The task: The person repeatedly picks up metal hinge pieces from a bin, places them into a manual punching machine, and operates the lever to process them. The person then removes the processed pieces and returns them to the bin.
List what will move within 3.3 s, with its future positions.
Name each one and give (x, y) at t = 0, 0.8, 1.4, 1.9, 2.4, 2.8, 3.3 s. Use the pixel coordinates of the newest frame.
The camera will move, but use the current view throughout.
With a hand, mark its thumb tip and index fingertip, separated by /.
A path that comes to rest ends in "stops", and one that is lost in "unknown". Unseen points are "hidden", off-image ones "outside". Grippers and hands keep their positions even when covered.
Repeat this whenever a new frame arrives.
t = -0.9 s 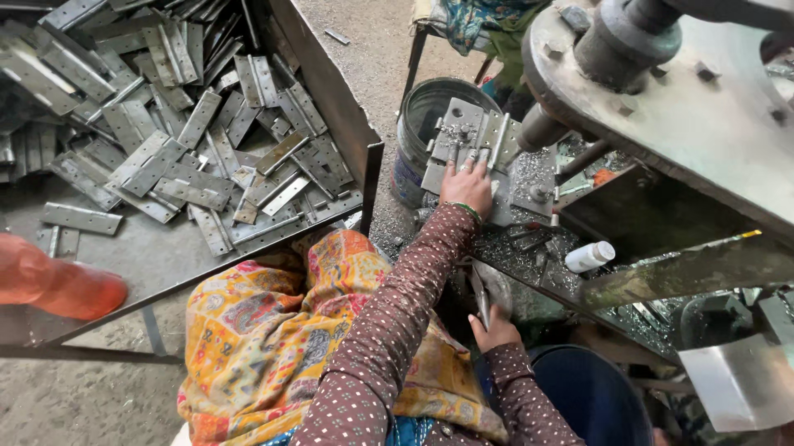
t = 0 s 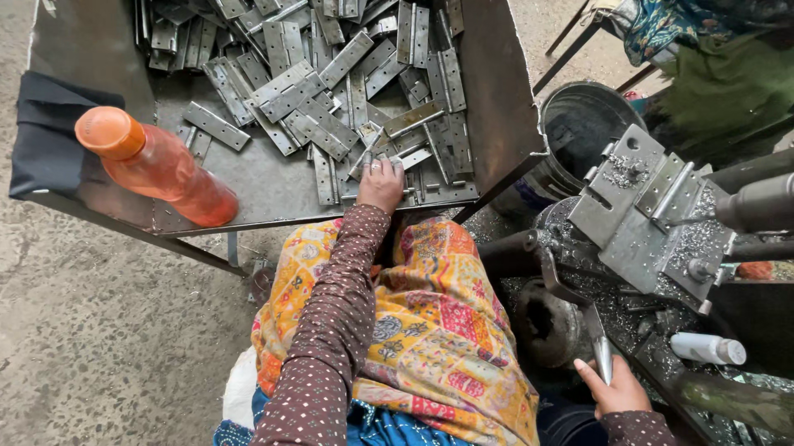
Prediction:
metal machine lever: (598, 344) (589, 350) (580, 351) (570, 346) (582, 341) (558, 345) (552, 347)
steel hinge: (402, 159) (529, 207) (659, 263) (676, 260) (667, 246) (672, 238) (672, 223)
left hand: (395, 173)/(395, 165) (487, 211)/(495, 201) (616, 296)/(629, 274) (616, 287)/(629, 261) (620, 268)/(624, 253) (622, 263)/(626, 244) (626, 260)/(626, 244)
right hand: (578, 364)/(592, 371) (569, 371)/(595, 375) (560, 370)/(590, 365) (552, 368)/(576, 373) (561, 365)/(590, 366) (543, 365)/(563, 366) (536, 370)/(568, 361)

